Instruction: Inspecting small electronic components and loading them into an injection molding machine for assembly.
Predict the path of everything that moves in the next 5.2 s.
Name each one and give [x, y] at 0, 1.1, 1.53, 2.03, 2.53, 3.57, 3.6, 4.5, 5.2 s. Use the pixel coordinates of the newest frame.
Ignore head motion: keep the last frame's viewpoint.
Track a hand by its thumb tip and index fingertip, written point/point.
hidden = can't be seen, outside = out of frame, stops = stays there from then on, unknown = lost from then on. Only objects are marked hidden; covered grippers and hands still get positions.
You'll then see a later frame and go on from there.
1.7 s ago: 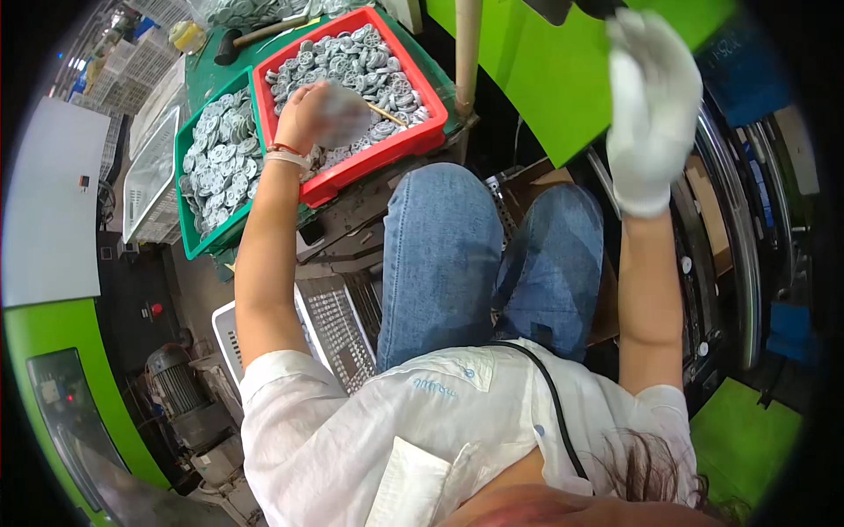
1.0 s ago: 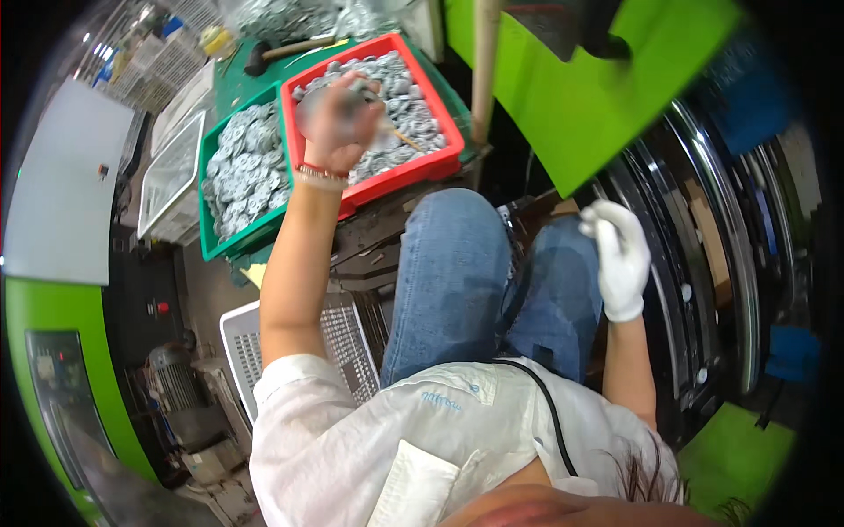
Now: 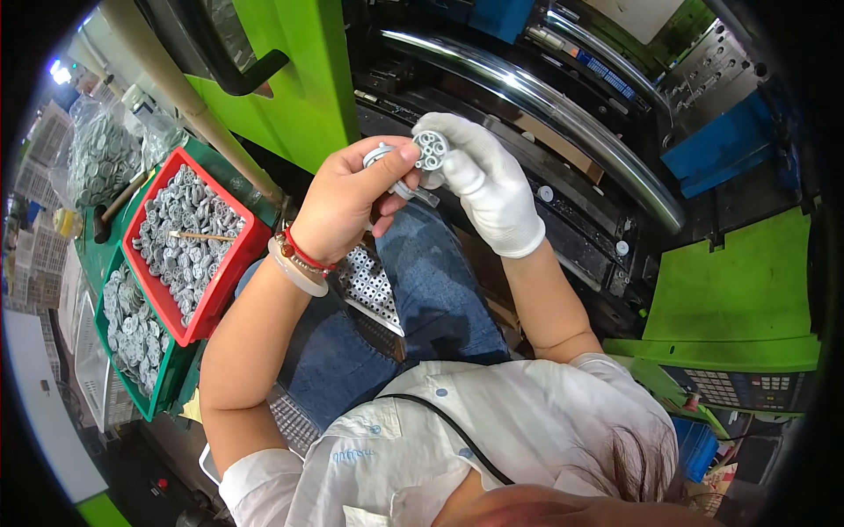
handful of small gray wheel inserts: [388, 169] [372, 193] [382, 189] [383, 192] [390, 195] [397, 206] [396, 207] [427, 136] [418, 132]
small gray wheel insert: hidden hidden hidden hidden hidden hidden hidden [431, 112] [446, 89]
left hand: [409, 145]/[417, 159] [373, 153]/[388, 170] [386, 152]/[400, 169] [389, 157]/[403, 173] [395, 160]/[407, 179] [406, 165]/[417, 187] [405, 166]/[417, 188] [399, 66]/[455, 124] [428, 86]/[436, 101]
right hand: [446, 154]/[425, 122] outside outside outside outside outside outside [439, 116]/[432, 96] [455, 95]/[434, 73]

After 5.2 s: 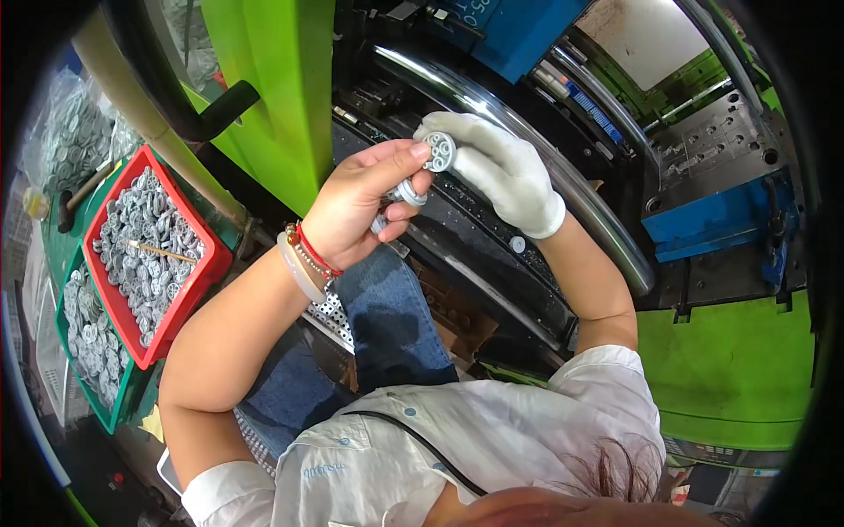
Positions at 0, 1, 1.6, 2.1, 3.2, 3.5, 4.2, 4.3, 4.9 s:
handful of small gray wheel inserts: [400, 199] [377, 212] [382, 214] [387, 217] [392, 197] [389, 198] [373, 176] [373, 176] [397, 205]
small gray wheel insert: hidden hidden hidden hidden [415, 167] [427, 168] [432, 145] [429, 148] hidden
left hand: [419, 147]/[425, 164] [381, 152]/[401, 174] [390, 154]/[405, 178] [396, 159]/[410, 185] [397, 141]/[413, 165] [411, 150]/[423, 160] [417, 154]/[411, 147] [415, 151]/[413, 150] [411, 158]/[426, 163]
right hand: [447, 159]/[428, 128] [596, 4]/outside outside [588, 5]/outside [430, 180]/[429, 165] [439, 178]/[434, 153] [439, 158]/[436, 146] [437, 160]/[433, 143] [510, 108]/[511, 79]

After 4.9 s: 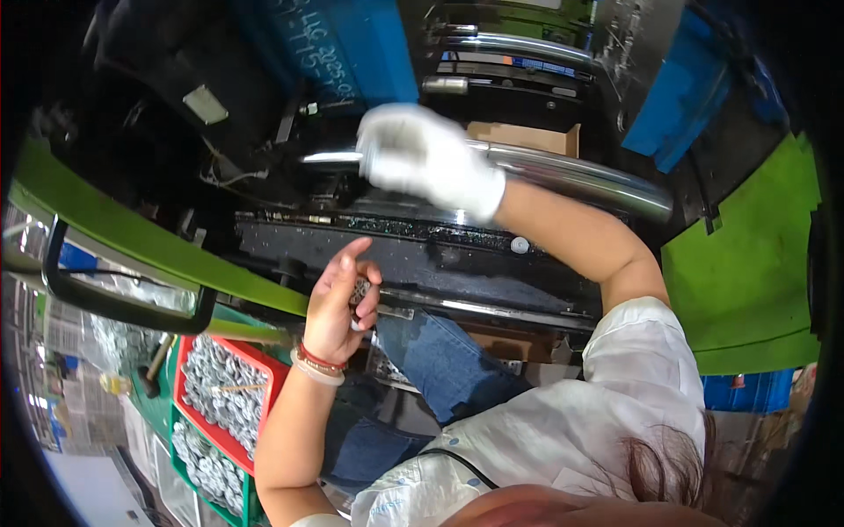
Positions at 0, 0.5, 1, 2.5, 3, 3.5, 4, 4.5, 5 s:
handful of small gray wheel inserts: [359, 294] [357, 296] hidden [356, 296] [356, 295] [351, 298] [350, 290] [347, 307] [355, 300]
small gray wheel insert: hidden hidden hidden hidden [332, 231] [346, 231] [348, 244] hidden hidden
right hand: [382, 168]/[373, 137] [429, 13]/outside [426, 11]/outside [350, 284]/[350, 277] [335, 233]/[331, 217] [356, 240]/[354, 227] [355, 250]/[339, 229] outside outside

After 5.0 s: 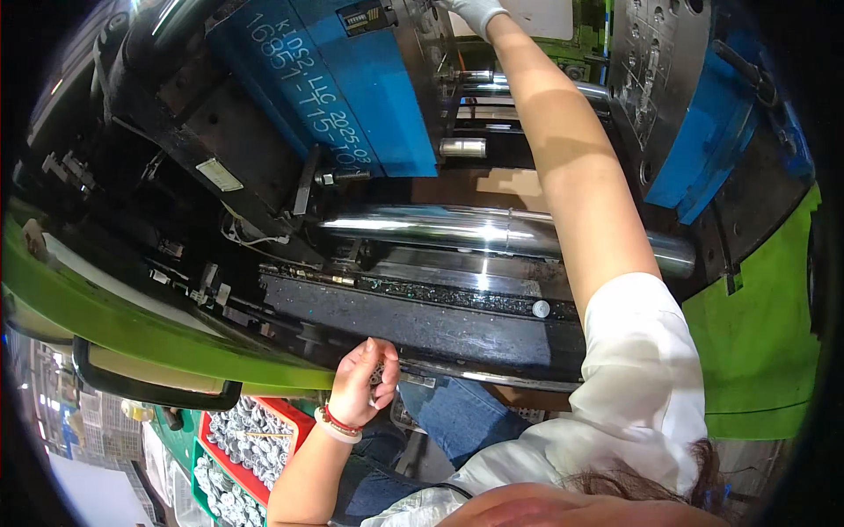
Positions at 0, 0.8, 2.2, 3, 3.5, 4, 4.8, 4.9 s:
left hand: [368, 340]/[391, 356] [363, 344]/[391, 360] [357, 328]/[371, 321] [354, 327]/[391, 335] [343, 329]/[381, 338] unknown
right hand: outside outside [368, 327]/[369, 314] [437, 107]/[438, 87] [445, 19]/[446, 8] [437, 17]/[436, 10] [445, 78]/[435, 63] [393, 229]/[382, 218]

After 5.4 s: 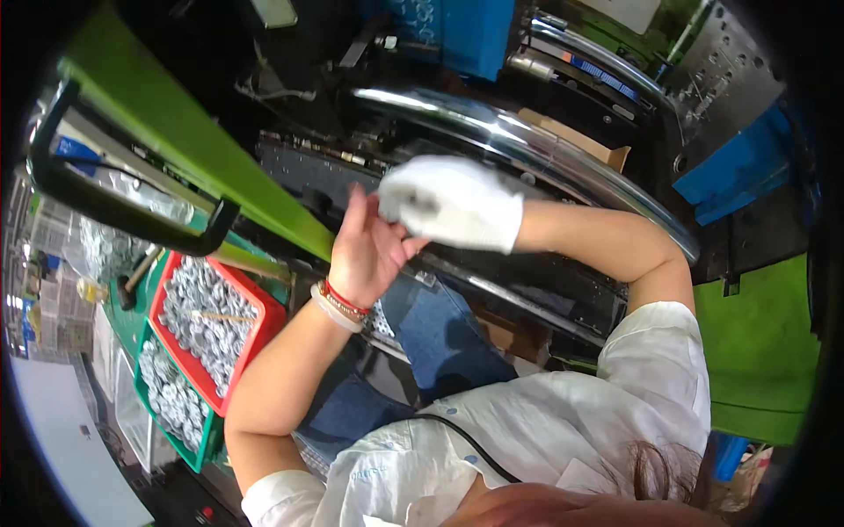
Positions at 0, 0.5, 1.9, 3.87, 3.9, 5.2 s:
small gray wheel insert: [419, 206] [408, 192] hidden hidden hidden hidden
left hand: [356, 188]/[404, 189] [399, 200]/[403, 189] [412, 220]/[420, 210] [414, 227]/[422, 219] [415, 227]/[422, 220] [182, 396]/[172, 393]
right hand: [410, 217]/[394, 201] [423, 185]/[398, 172] outside outside outside [463, 277]/[462, 292]

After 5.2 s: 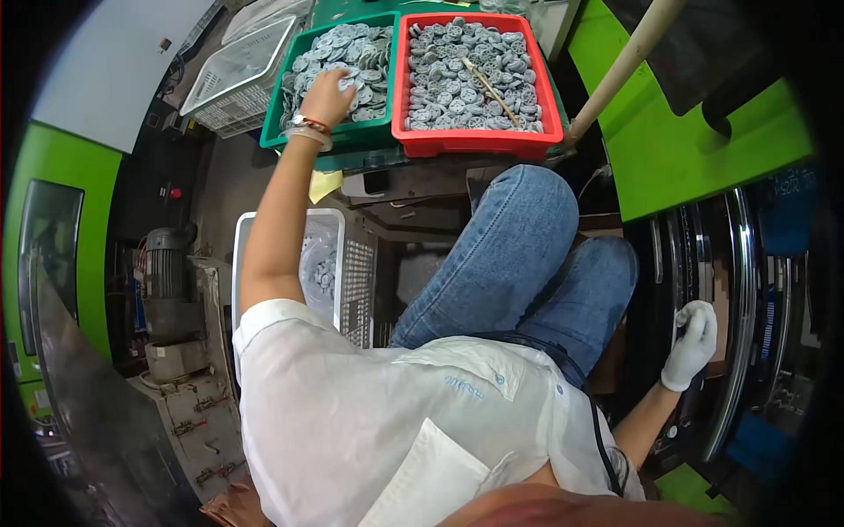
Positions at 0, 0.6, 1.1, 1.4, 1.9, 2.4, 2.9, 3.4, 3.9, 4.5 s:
flat gray disc with holes: hidden hidden hidden [409, 48] [730, 270] [712, 261] [714, 269] [747, 270] [801, 253] [800, 248]
flat gray disc with holes: hidden hidden hidden [391, 41] [723, 233] [693, 241] [693, 272] [687, 266] [677, 255] [682, 260]
left hand: [365, 82]/[354, 71] [343, 80]/[336, 85] [344, 89]/[335, 87] [396, 62]/[391, 57] [715, 238]/[714, 231] [711, 218]/[707, 244] [711, 257]/[699, 270] [701, 251]/[692, 268] [686, 241]/[682, 254] [692, 246]/[686, 260]
right hand: [701, 308]/[691, 313] [703, 313]/[693, 316] [692, 312]/[683, 315] [688, 300]/[681, 300] [731, 283]/[724, 275] [707, 285]/[724, 273] [721, 288]/[729, 249] [746, 279]/[755, 265] [797, 256]/[803, 258] [794, 251]/[802, 249]

